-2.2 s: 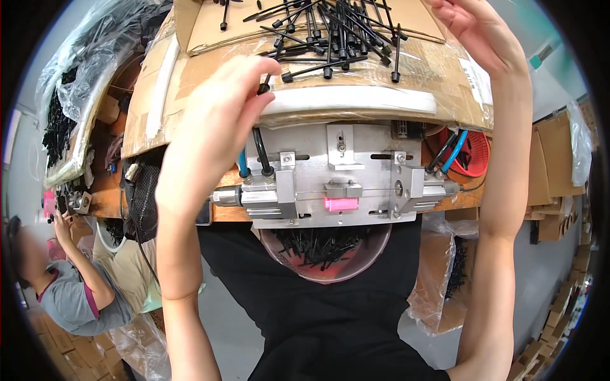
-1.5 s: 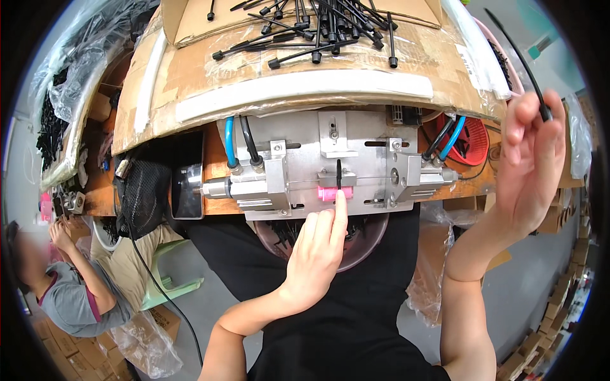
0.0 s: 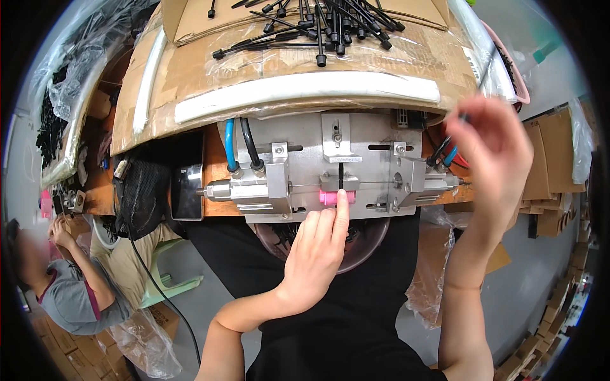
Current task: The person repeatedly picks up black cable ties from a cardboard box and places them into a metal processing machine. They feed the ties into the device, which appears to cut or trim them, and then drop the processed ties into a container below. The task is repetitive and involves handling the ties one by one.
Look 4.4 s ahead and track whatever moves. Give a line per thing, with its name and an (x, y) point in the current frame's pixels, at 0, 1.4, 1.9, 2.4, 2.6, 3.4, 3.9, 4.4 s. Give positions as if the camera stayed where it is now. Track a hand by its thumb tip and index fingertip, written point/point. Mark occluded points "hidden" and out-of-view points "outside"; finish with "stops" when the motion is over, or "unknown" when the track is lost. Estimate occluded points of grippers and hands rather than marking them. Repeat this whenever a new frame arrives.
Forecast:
black plastic tie: hidden (343, 178) (343, 199) hidden hidden hidden hidden hidden
black plastic tie: hidden (485, 38) (355, 194) (343, 203) hidden hidden hidden hidden
black plastic tie: (248, 44) (248, 44) (252, 41) (271, 119) (338, 187) hidden hidden hidden
black plastic tie: hidden hidden hidden hidden (369, 15) (354, 194) (341, 192) (341, 192)
black plastic tie: hidden hidden (286, 47) (286, 47) (286, 47) (310, 42) (274, 69) hidden
left hand: (338, 232)/(345, 192) (330, 237)/(340, 196) (220, 61)/(229, 46) (260, 203)/(272, 154) (335, 239)/(342, 206) (296, 43)/(310, 26) (274, 76)/(279, 60) (312, 232)/(332, 196)
right hand: (445, 126)/(458, 96) (490, 78)/(480, 55) (344, 238)/(353, 203) (390, 105)/(400, 87) (383, 15)/(372, 6) (347, 238)/(350, 209) (361, 208)/(358, 172) (447, 22)/(443, 14)

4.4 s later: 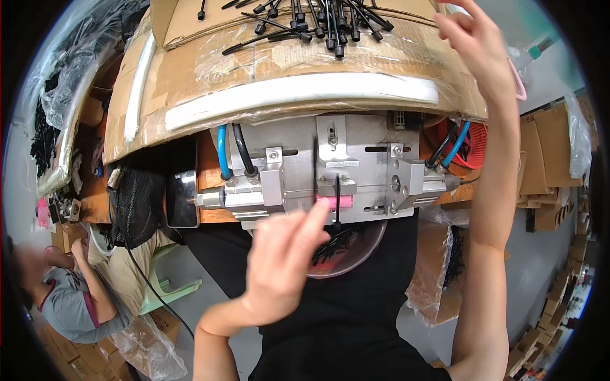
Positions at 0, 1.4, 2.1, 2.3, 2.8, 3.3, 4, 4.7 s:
black plastic tie: hidden (221, 86) (337, 181) (334, 180) hidden hidden hidden hidden
black plastic tie: hidden (370, 13) (460, 23) (490, 33) (340, 195) (335, 214) hidden hidden
black plastic tie: hidden (268, 42) (268, 42) (268, 42) (268, 42) (297, 147) (341, 197) hidden
black plastic tie: hidden hidden (367, 26) (367, 26) (367, 26) (367, 26) (364, 194) hidden
left hand: (309, 236)/(327, 202) (232, 102)/(231, 77) (327, 239)/(341, 199) (323, 239)/(337, 197) (291, 69)/(285, 38) (304, 219)/(316, 172) (335, 121)/(353, 70) (322, 245)/(332, 202)
right hand: (441, 21)/(437, 13) (404, 22)/(400, 8) (451, 17)/(449, 7) (482, 65)/(477, 49) (334, 236)/(341, 203) (394, 45)/(395, 25) (354, 235)/(361, 201) (377, 29)/(375, 12)

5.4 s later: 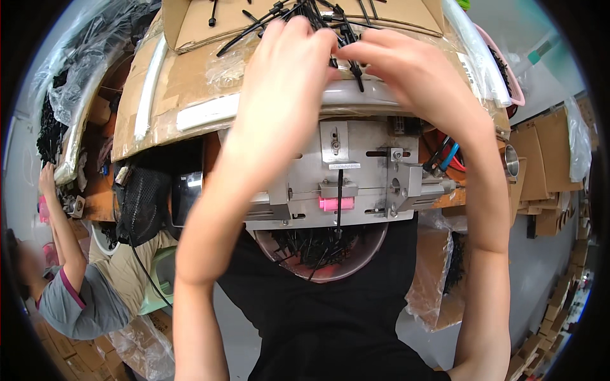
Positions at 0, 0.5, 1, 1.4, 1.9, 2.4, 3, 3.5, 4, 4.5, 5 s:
black plastic tie: hidden (275, 66) (342, 191) (335, 183) hidden hidden hidden hidden hidden hidden hidden
black plastic tie: hidden (318, 45) (479, 30) (396, 208) (337, 199) hidden hidden hidden hidden hidden hidden
black plastic tie: hidden hidden (324, 45) (324, 45) (297, 60) (336, 187) hidden hidden hidden hidden hidden
black plastic tie: hidden hidden hidden hidden hidden hidden hidden (273, 54) (264, 123) (335, 182) (335, 182)
left hand: (331, 70)/(329, 47) (266, 104)/(269, 87) (331, 251)/(346, 209) (328, 227)/(348, 180) (292, 103)/(304, 79) (326, 246)/(340, 205) (364, 57)/(360, 37) (261, 96)/(262, 77) (254, 181)/(253, 163) (325, 242)/(336, 200) (329, 226)/(350, 184)
right hand: (376, 70)/(348, 54) (342, 35)/(331, 30) (486, 47)/(478, 23) (379, 218)/(394, 186) (335, 238)/(334, 199) (342, 299)/(339, 292) (404, 45)/(404, 40) (413, 0)/outside (487, 23)/(485, 14) outside (378, 222)/(387, 189)

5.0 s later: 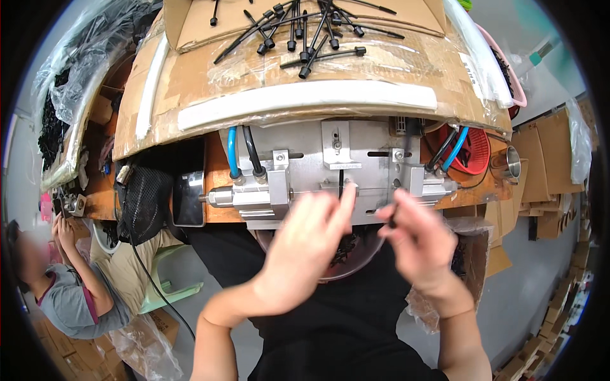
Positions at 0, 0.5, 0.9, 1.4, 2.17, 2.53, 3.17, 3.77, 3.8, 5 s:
black plastic tie: (400, 181) (343, 197) (470, 59) hidden hidden hidden hidden hidden hidden hidden
black plastic tie: (315, 56) (327, 50) (307, 53) (281, 58) (343, 184) (346, 190) hidden hidden hidden hidden
black plastic tie: (324, 57) (324, 57) (324, 57) (320, 65) (491, 69) (381, 235) (341, 209) hidden hidden hidden
black plastic tie: hidden hidden (366, 3) (366, 3) (366, 3) (366, 3) (366, 3) outside outside (342, 201)
left hand: (335, 228)/(357, 186) (314, 79)/(318, 70) (332, 65)/(339, 38) (266, 96)/(278, 77) (333, 242)/(346, 200) (327, 245)/(337, 197) (257, 88)/(269, 58) (256, 55)/(257, 36) (258, 56)/(257, 37) (313, 69)/(307, 58)
right hand: (383, 224)/(393, 191) (341, 238)/(342, 202) (458, 43)/(456, 62) (347, 51)/(343, 39) (504, 113)/(494, 85) (373, 238)/(383, 211) (364, 170)/(358, 139) (406, 11)/(410, 8) (417, 10)/(417, 9) (336, 240)/(341, 206)

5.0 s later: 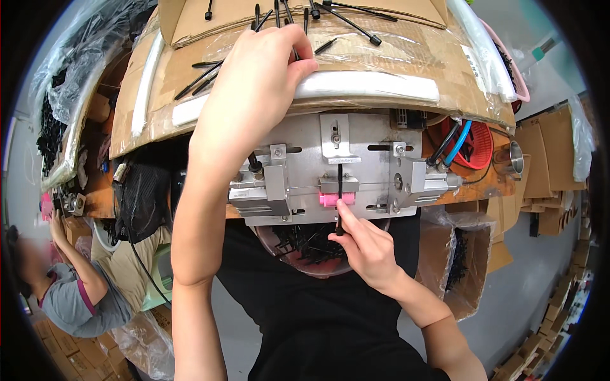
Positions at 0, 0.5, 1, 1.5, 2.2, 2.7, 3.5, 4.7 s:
black plastic tie: (295, 55) (300, 80) (343, 178) hidden hidden hidden hidden hidden
black plastic tie: (353, 26) (357, 23) (505, 100) (338, 195) hidden hidden hidden hidden
black plastic tie: (306, 21) (306, 21) (306, 21) (309, 45) (341, 181) (340, 201) hidden hidden
black plastic tie: hidden hidden (382, 42) (382, 42) (378, 37) (345, 197) hidden hidden
left hand: (307, 62)/(300, 51) (294, 143)/(300, 118) (339, 231)/(343, 195) (320, 56)/(315, 37) (335, 235)/(341, 201) (314, 226)/(302, 173) (237, 55)/(237, 41) (262, 107)/(246, 87)
right hand: (334, 235)/(338, 201) (371, 30)/(374, 12) (518, 100)/(483, 82) (331, 240)/(338, 204) (388, 48)/(377, 34) (341, 236)/(350, 210) (261, 49)/(252, 36) (383, 49)/(392, 41)

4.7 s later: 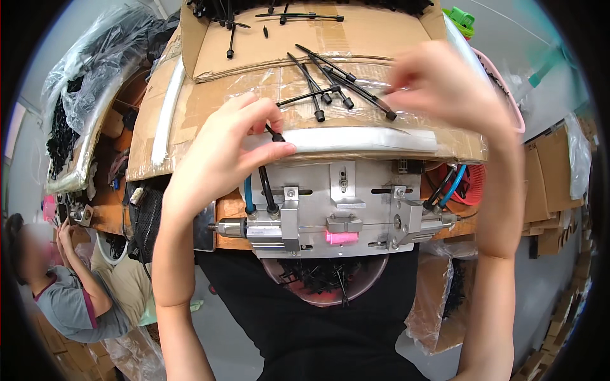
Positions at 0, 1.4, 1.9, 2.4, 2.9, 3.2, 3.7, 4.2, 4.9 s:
black plastic tie: (274, 134) (344, 220) hidden hidden hidden hidden hidden hidden hidden
black plastic tie: hidden (484, 158) (346, 231) (351, 236) hidden hidden hidden hidden hidden
black plastic tie: (307, 96) (307, 96) (292, 92) (299, 177) (349, 217) (354, 238) hidden hidden hidden
black plastic tie: hidden (368, 95) (368, 95) (348, 71) (476, 101) (370, 238) (347, 235) hidden hidden
black plastic tie: (313, 93) (313, 93) (313, 93) (313, 93) (313, 93) (313, 93) (279, 100) (349, 219) hidden
black plastic tie: hidden (343, 91) (343, 91) (343, 91) (343, 91) (343, 91) (343, 91) (349, 166) (351, 234)
black plastic tie: hidden (325, 89) (325, 89) (325, 89) (325, 89) (325, 89) (325, 89) (325, 89) (284, 89)
left hand: (284, 150)/(270, 131) (335, 269)/(349, 233) (305, 101)/(312, 83) (308, 233)/(308, 200) (341, 267)/(350, 233) (354, 148)/(349, 120) (295, 132)/(290, 124) (345, 269)/(348, 237) (263, 115)/(275, 94)
right hand: (394, 100)/(404, 91) (442, 226)/(463, 211) (337, 270)/(344, 238) (359, 64)/(366, 59) (467, 149)/(465, 134) (353, 274)/(366, 246) (349, 252)/(358, 214) (397, 81)/(392, 68) (343, 271)/(352, 242)

